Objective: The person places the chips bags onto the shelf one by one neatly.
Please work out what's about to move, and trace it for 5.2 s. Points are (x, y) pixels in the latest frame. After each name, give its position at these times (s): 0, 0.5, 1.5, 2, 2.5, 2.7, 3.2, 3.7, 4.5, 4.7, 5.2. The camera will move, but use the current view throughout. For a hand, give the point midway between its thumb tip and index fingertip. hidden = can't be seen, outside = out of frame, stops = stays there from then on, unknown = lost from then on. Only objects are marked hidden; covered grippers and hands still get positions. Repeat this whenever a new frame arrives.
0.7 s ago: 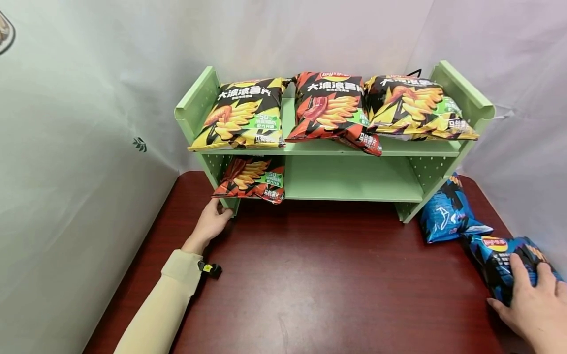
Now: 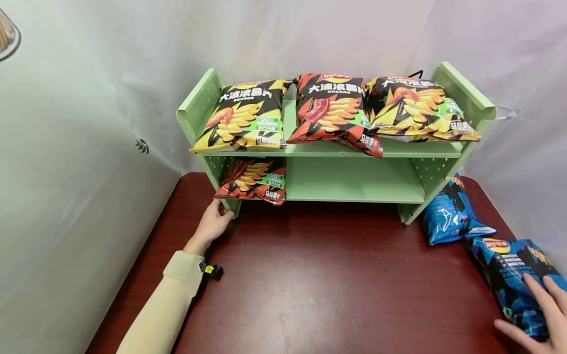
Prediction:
blue chips bag: (521, 281) (521, 282) (524, 284) (509, 289) (494, 295) (483, 294) (450, 290) (405, 282) (368, 280) stops
right hand: (513, 302) (512, 313) (535, 317) unknown

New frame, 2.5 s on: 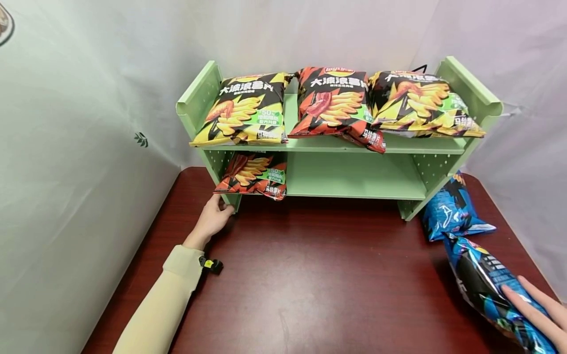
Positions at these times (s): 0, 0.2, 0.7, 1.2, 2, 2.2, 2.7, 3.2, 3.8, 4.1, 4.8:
blue chips bag: (494, 292) (484, 292) (451, 288) (407, 279) (368, 277) (368, 277) (364, 278) stops
right hand: (508, 329) (496, 325) (464, 311) (428, 293) (391, 287) (392, 286) (387, 286) (385, 289) (405, 293) (397, 298) (372, 322)

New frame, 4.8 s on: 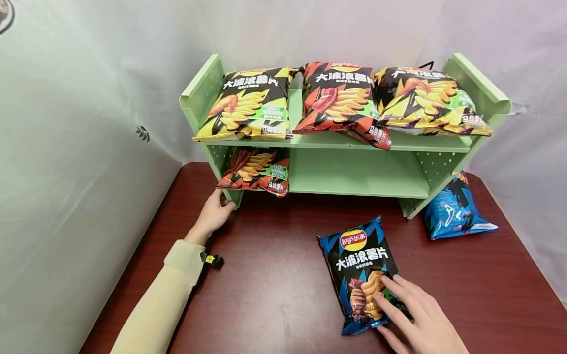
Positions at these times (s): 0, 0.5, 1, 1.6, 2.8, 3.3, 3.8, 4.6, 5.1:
blue chips bag: (365, 276) (365, 276) (366, 274) (360, 271) (356, 268) (353, 269) (355, 259) (351, 202) (337, 175)
right hand: (375, 320) (360, 317) (361, 310) (356, 295) (351, 290) (354, 292) (357, 285) (346, 223) (327, 188)

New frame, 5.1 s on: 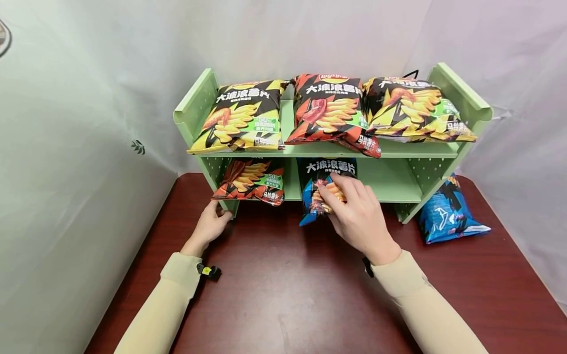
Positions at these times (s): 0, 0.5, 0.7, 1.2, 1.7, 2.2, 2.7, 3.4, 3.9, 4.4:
blue chips bag: (330, 182) (318, 176) (312, 174) (310, 173) (308, 174) (309, 174) (314, 173) stops
right hand: (321, 195) (311, 180) (306, 176) (304, 178) (302, 183) (302, 183) (307, 191) (351, 209) (387, 227) (422, 234)

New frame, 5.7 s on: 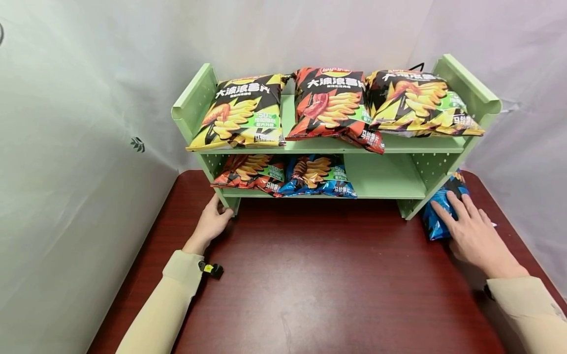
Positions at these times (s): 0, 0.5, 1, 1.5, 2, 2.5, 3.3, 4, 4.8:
blue chips bag: (451, 206) (452, 204) (453, 203) (455, 205) (459, 207) (462, 215) (474, 231) (477, 253) (445, 269)
right hand: (444, 222) (439, 219) (440, 216) (447, 216) (457, 216) (466, 224) (485, 245) (494, 267) (468, 290)

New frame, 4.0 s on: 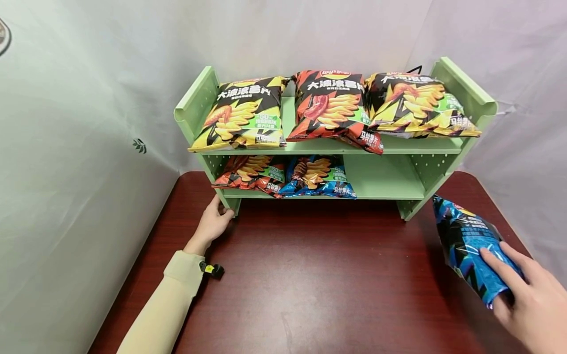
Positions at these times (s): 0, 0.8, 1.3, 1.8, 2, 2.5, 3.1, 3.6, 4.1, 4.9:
blue chips bag: (474, 251) (444, 266) (422, 264) (410, 265) (406, 268) (400, 269) (393, 270) (392, 272) (398, 277) (398, 277)
right hand: (491, 266) (466, 289) (446, 281) (438, 284) (432, 286) unknown

